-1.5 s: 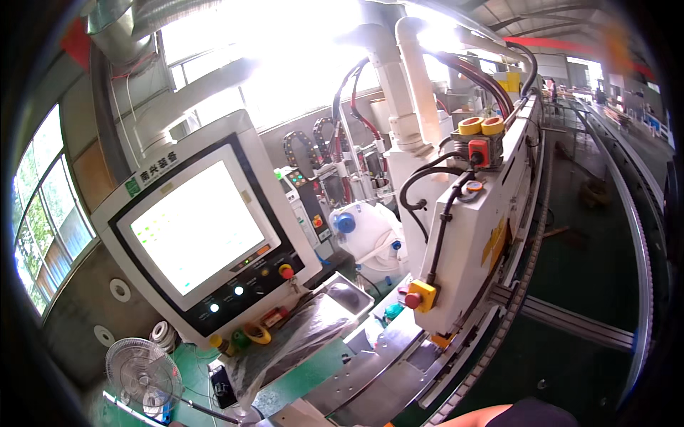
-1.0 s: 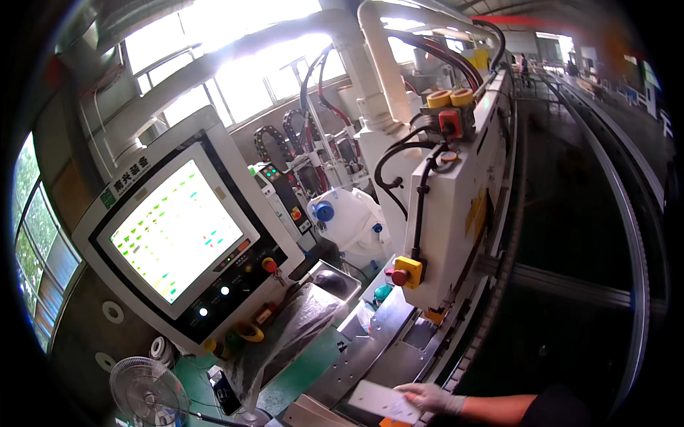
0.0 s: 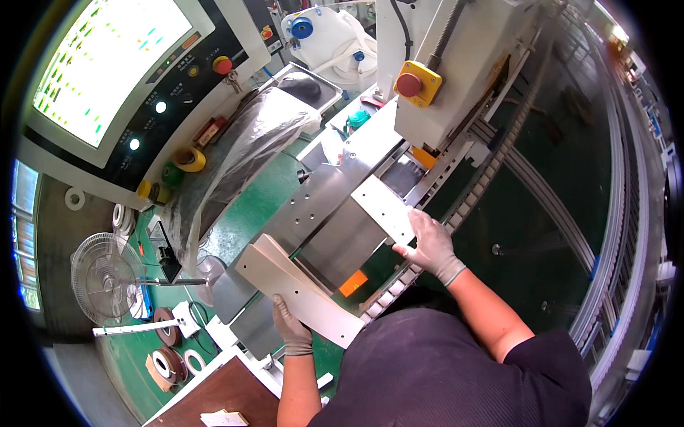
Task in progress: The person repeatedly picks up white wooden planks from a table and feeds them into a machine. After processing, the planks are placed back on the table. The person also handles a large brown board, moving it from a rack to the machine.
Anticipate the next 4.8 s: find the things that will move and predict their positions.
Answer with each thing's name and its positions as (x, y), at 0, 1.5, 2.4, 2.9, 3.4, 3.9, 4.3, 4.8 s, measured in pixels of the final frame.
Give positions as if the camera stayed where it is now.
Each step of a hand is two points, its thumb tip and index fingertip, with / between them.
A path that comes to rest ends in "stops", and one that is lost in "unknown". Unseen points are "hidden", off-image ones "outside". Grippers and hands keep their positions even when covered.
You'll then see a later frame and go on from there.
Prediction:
short white plank: (386, 210) (412, 174) (477, 129) (499, 100) hidden hidden hidden hidden
long white plank: (297, 299) (292, 301) (285, 296) (289, 288) (315, 276) (395, 260) (405, 225) (508, 200)
long white plank: (286, 267) (284, 276) (280, 278) (286, 261) (283, 272) (300, 272) (297, 274) (280, 258)
left hand: (273, 297)/(287, 287) (268, 304)/(277, 292) (257, 304)/(260, 296) (265, 284)/(271, 273) (286, 278)/(293, 272) (288, 279)/(298, 273) (283, 281)/(292, 276) (275, 280)/(286, 274)
right hand: (397, 247)/(412, 207) (422, 223)/(439, 189) (476, 152)/(483, 135) (464, 168)/(465, 160) (336, 303)/(332, 265) (422, 274)/(412, 259) (426, 238)/(431, 220) (503, 410)/(488, 345)

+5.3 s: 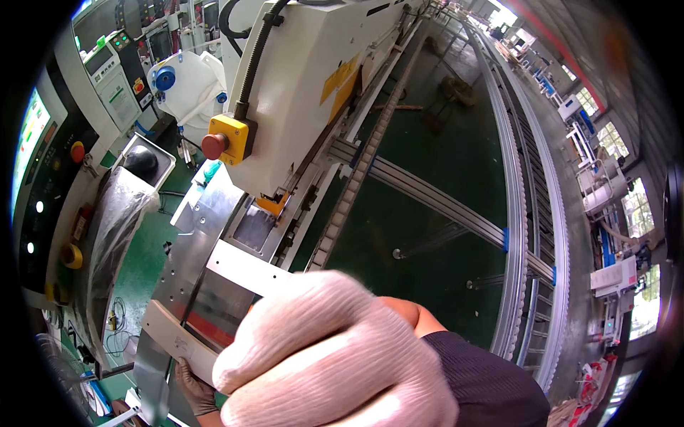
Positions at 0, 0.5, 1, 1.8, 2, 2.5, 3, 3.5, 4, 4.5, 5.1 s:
long white plank: (256, 272) (264, 278) (263, 272) (244, 243) (238, 232) (231, 206) (281, 151) (338, 92) (420, 52) (420, 52) hidden
long white plank: (184, 344) (188, 350) (177, 346) (178, 328) (178, 323) (178, 322) (183, 318) (177, 330) (179, 332) (190, 334) (278, 295)
left hand: (177, 359)/(184, 349) (181, 356)/(189, 346) (184, 358)/(190, 350) (182, 358)/(188, 349) (182, 357)/(188, 347) (183, 357)/(188, 348) (182, 357)/(188, 348) (181, 356)/(190, 348) (191, 345)/(195, 338) (209, 317)/(213, 306) (280, 297)/(288, 291)
right hand: outside (259, 312)/(250, 277) (287, 302)/(287, 276) (297, 287)/(296, 258) (298, 284)/(297, 254) (308, 258)/(307, 231) (334, 199)/(334, 176) (351, 156)/(352, 138) (334, 196)/(334, 189) (287, 307)/(274, 298) (338, 314)/(327, 317)

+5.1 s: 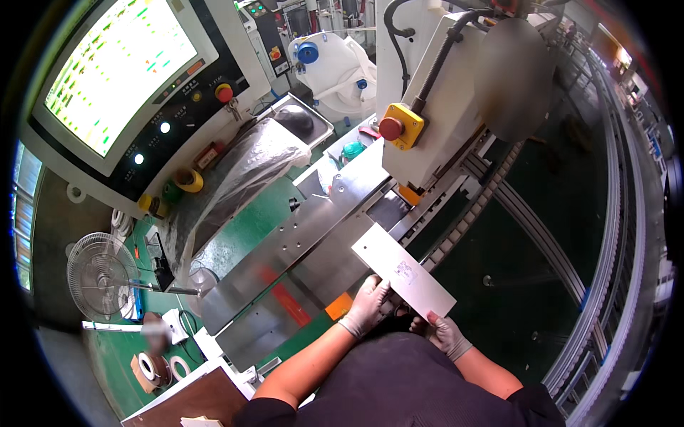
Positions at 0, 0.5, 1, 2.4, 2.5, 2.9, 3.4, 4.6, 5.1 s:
long white plank: (403, 273) (382, 247) (409, 217) (499, 149) (499, 149) hidden hidden hidden hidden
long white plank: hidden hidden hidden (201, 425) (201, 425) (201, 425) (201, 425) (205, 424) (232, 426)
short white plank: hidden hidden hidden outside outside outside outside (190, 420) (223, 415)
left hand: (388, 279)/(395, 277) (376, 273)/(383, 281) (382, 263)/(389, 277) (427, 262)/(413, 258) (409, 284)/(394, 277) (323, 341)/(318, 338) outside (203, 417)/outside (243, 419)/(221, 419)
right hand: (430, 312)/(418, 312) (404, 294)/(401, 312) (411, 287)/(416, 308) (458, 235)/(456, 235) (430, 256)/(429, 251) (356, 342)/(356, 322) (316, 356)/(326, 339) (338, 326)/(347, 324) (325, 332)/(331, 328)

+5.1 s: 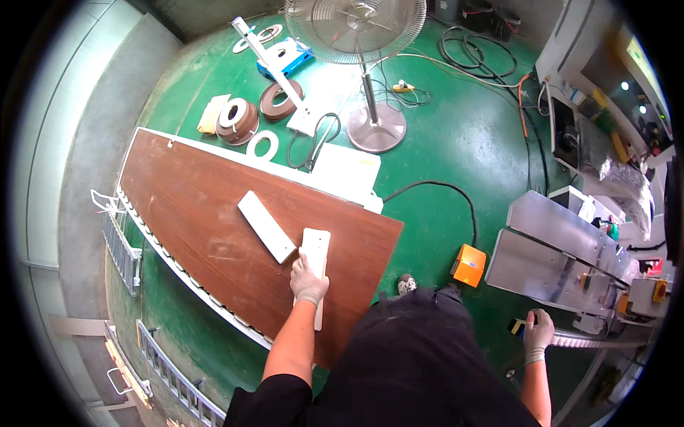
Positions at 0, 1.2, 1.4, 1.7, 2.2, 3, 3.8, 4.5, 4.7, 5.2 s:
long white plank: (312, 278) (602, 328) (607, 332) (614, 323) (621, 318) (645, 327) hidden hidden hidden hidden
short white plank: (313, 255) (548, 279) (553, 282) (561, 266) (570, 271) (570, 271) (570, 271) (544, 250) (551, 252) (602, 310)
left hand: (324, 278)/(298, 252) (519, 299)/(544, 262) (525, 298)/(553, 263) (538, 281)/(558, 257) (575, 307)/(570, 320) (609, 316)/(602, 325) (598, 337)/(598, 328) (528, 271)/(539, 229) (543, 265)/(552, 228) (594, 314)/(586, 307)
right hand: (532, 313)/(534, 314) (567, 361)/(562, 354) (568, 359)/(560, 355) (571, 348)/(563, 353) (571, 356)/(560, 357) (595, 355)/(584, 355) (599, 363)/(597, 357) (574, 319)/(573, 318) (573, 318)/(572, 317) (581, 338)/(586, 323)

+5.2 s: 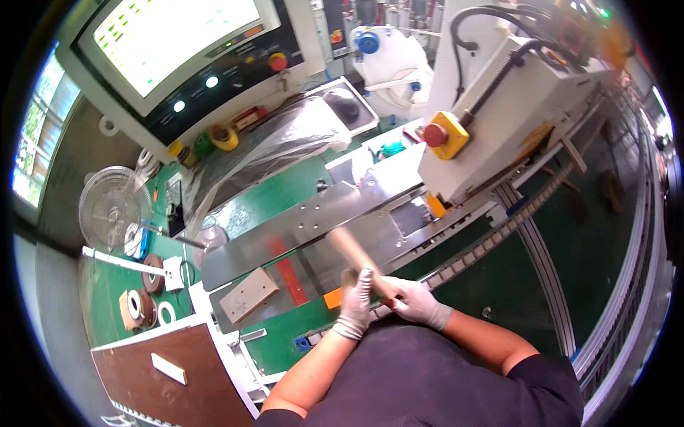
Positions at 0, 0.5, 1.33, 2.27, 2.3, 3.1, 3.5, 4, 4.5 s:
short white plank: (361, 263) (392, 238) (452, 220) (523, 177) (523, 177) hidden hidden hidden hidden
short white plank: (249, 296) (249, 296) (249, 296) (249, 296) (249, 296) (288, 284) (369, 260) (391, 235) (421, 211)
left hand: (368, 270)/(367, 266) (384, 262)/(393, 271) (427, 234)/(438, 248) (455, 254)/(456, 247) (444, 259)/(445, 252) (293, 306)/(273, 278) (366, 258)/(366, 257) (378, 267)/(387, 274) (390, 257)/(404, 270)
right hand: (383, 300)/(376, 282) (406, 268)/(398, 272) (443, 242)/(433, 249) (493, 216)/(494, 209) (483, 220)/(485, 212) (428, 252)/(426, 246) (385, 293)/(382, 271) (397, 270)/(384, 280) (405, 267)/(393, 276)

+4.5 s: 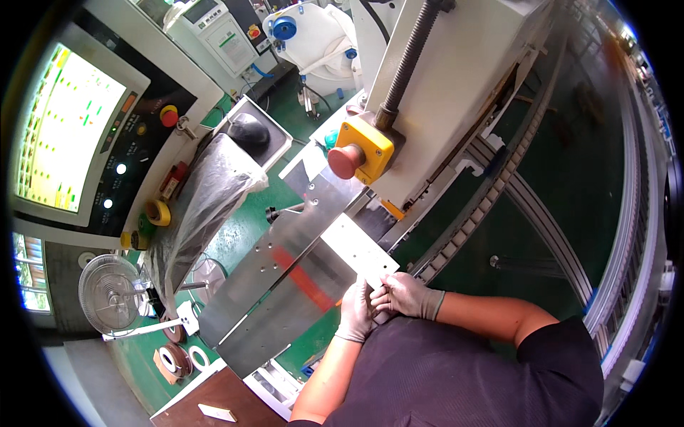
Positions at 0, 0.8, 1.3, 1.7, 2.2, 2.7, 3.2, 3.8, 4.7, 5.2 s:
short white plank: (359, 250) (471, 163) (518, 127) (518, 127) hidden hidden hidden hidden hidden hidden
long white plank: (217, 412) (217, 412) (217, 412) (217, 412) (217, 412) (211, 409) (210, 408) (227, 403) (300, 374) (393, 313)
left hand: (360, 273)/(379, 281) (414, 216)/(434, 223) (454, 219)/(457, 216) (382, 289)/(372, 287) (279, 365)/(282, 361) (235, 405)/(230, 408) (244, 406)/(240, 410) (240, 410)/(241, 414) (358, 386)/(356, 368) (371, 299)/(379, 297)
right hand: (381, 274)/(371, 287) (433, 213)/(423, 230) (474, 172)/(469, 178) (393, 284)/(391, 273) (336, 344)/(331, 335) (327, 345)/(335, 331) (330, 342)/(333, 333) (323, 342)/(330, 335) (362, 388)/(344, 370) (432, 338)/(416, 327)

